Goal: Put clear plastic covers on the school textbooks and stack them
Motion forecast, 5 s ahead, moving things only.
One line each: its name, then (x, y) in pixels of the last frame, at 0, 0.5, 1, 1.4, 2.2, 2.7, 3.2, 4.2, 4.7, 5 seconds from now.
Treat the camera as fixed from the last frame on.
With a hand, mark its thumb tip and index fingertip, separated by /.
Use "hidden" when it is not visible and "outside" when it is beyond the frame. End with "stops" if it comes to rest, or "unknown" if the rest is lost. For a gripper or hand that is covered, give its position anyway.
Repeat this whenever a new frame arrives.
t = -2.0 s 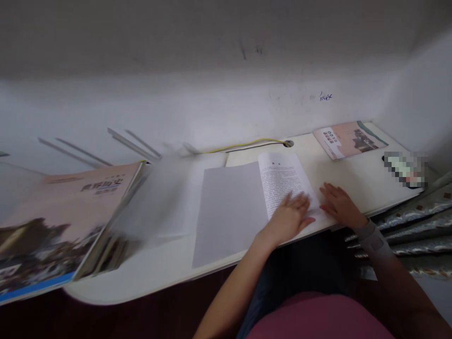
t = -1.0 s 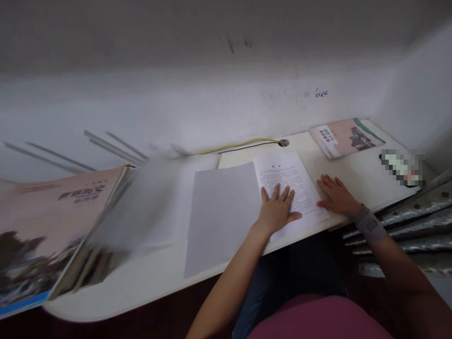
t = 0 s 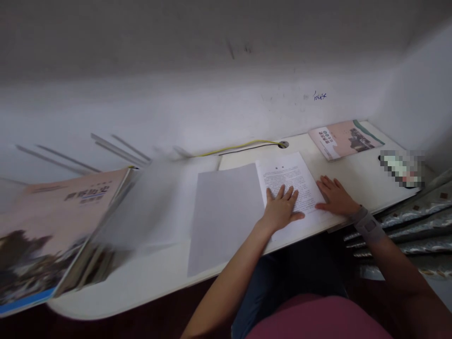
white and green calligraphy textbook: (261, 204) (263, 203) (267, 203) (267, 203) (271, 202) (272, 201) (273, 201) (271, 203) (309, 183) (305, 187)
clear plastic book cover: (268, 188) (268, 188) (268, 188) (268, 188) (268, 188) (268, 188) (271, 197) (215, 215) (240, 196) (231, 208)
left hand: (306, 214)/(299, 191) (297, 210)/(291, 187) (215, 219)/(201, 207) (210, 221)/(196, 209) (210, 223)/(203, 211) (210, 222)/(201, 211) (210, 222)/(202, 211) (194, 205)/(188, 211) (208, 168)/(207, 176) (190, 215)/(184, 222)
right hand: (315, 205)/(317, 182) (320, 200)/(320, 179) (286, 224)/(286, 205) (287, 222)/(290, 201) (294, 219)/(296, 199) (286, 228)/(286, 205) (289, 228)/(288, 205) (269, 227)/(268, 205) (327, 161)/(311, 175) (322, 185)/(324, 186)

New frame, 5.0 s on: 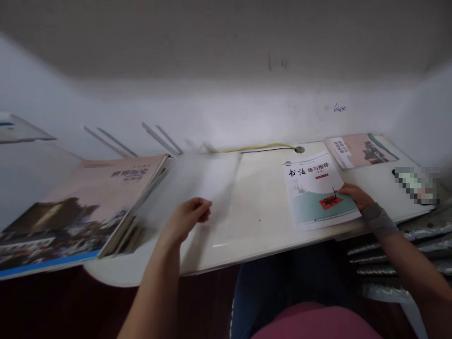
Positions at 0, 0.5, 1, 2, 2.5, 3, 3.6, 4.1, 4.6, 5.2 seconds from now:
white and green calligraphy textbook: (319, 190) (320, 190) (320, 190) (315, 187) (314, 190) (309, 193) (307, 194) (305, 195) stops
left hand: (214, 203)/(208, 209) (300, 216)/(292, 197) (310, 220)/(298, 200) (317, 190)/(322, 195) (268, 210)/(261, 196) (262, 214)/(249, 199) (264, 214)/(251, 199) (270, 229)/(259, 212) (266, 231)/(270, 216) (269, 231)/(272, 223)
right hand: (336, 190)/(337, 191) (342, 188)/(343, 182) (343, 188)/(341, 187) (324, 204)/(327, 178) (290, 220)/(283, 201) (275, 223)/(270, 206) (259, 266)/(268, 232) (279, 223)/(271, 221) (273, 173)/(261, 171) (272, 170)/(260, 167)

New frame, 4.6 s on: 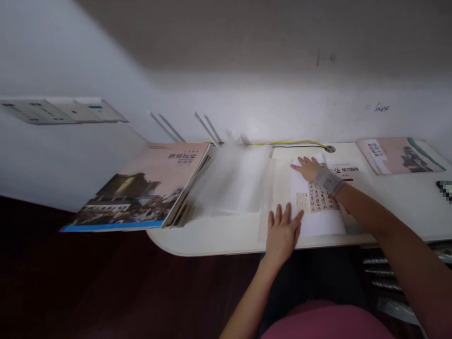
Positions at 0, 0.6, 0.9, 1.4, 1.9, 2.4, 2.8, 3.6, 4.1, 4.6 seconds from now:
left hand: (297, 225)/(300, 211) (300, 225)/(302, 218) (301, 225)/(302, 217) (307, 220)/(311, 208) (310, 227)/(311, 214) (311, 226)/(311, 214) (309, 224)/(309, 213) (315, 216)/(307, 202) (330, 224)/(320, 204) (336, 230)/(315, 208)
right hand: (303, 169)/(292, 166) (301, 166)/(290, 162) (306, 164)/(296, 158) (322, 181)/(321, 167) (292, 172)/(287, 165) (292, 173)/(288, 164) (314, 173)/(313, 161) (321, 189)/(319, 170) (319, 191)/(318, 172) (319, 193)/(317, 175)

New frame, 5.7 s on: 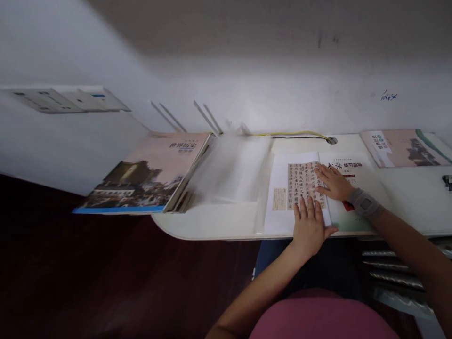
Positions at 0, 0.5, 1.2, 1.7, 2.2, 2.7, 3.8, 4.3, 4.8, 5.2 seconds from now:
white and green calligraphy textbook: (323, 193) (325, 195) (335, 192) (341, 195) (336, 196) (334, 189) (324, 187) (321, 180) stops
clear plastic book cover: (284, 193) (284, 193) (291, 189) (324, 192) (325, 195) (325, 185) (320, 186) stops
left hand: (335, 228)/(317, 202) (331, 226)/(315, 202) (257, 200)/(254, 191) (319, 196)/(307, 171) (309, 193)/(299, 175) (322, 190)/(315, 173) (293, 172)/(285, 162) (280, 162)/(279, 162) (281, 153)/(279, 158) (286, 156)/(284, 160)
right hand: (316, 188)/(314, 169) (314, 191)/(313, 171) (307, 236)/(312, 208) (354, 211)/(346, 198) (363, 176)/(359, 177) (341, 157)/(337, 149) (330, 175)/(331, 164) (352, 164)/(352, 158) (353, 156)/(350, 158) (351, 156)/(350, 157)

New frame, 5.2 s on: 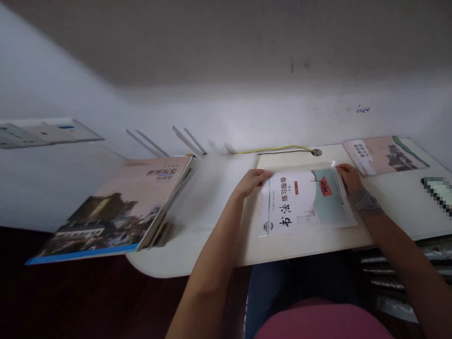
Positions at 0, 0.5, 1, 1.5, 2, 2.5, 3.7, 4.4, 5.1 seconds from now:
left hand: (272, 174)/(271, 179) (263, 182)/(272, 178) (264, 179)/(269, 175) (301, 189)/(295, 176) (272, 181)/(266, 173) (271, 175)/(270, 171) (301, 180)/(297, 170) (277, 173)/(274, 173) (267, 193)/(263, 198)
right hand: (336, 167)/(336, 169) (336, 169)/(336, 170) (339, 167)/(336, 167) (293, 196)/(294, 180) (325, 178)/(327, 168) (328, 171)/(326, 167) (327, 166)/(330, 167) (326, 180)/(327, 167) (326, 180)/(326, 167)

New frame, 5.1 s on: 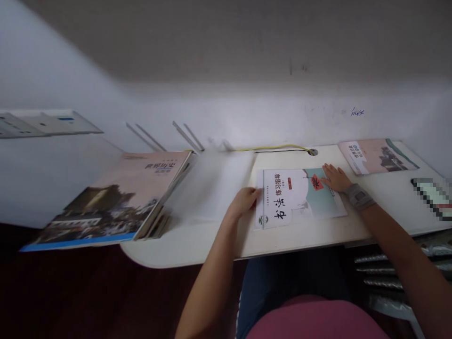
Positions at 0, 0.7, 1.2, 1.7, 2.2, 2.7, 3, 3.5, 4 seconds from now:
white and green calligraphy textbook: (299, 196) (342, 151) (362, 150) (381, 150) (372, 156) stops
clear plastic book cover: (299, 196) (348, 150) (367, 149) (382, 149) (372, 156) stops
clear plastic book cover: hidden hidden hidden hidden (215, 184) (271, 174) (280, 185) (298, 199) (300, 201)
left hand: (263, 189)/(259, 194) (308, 162)/(303, 162) unknown

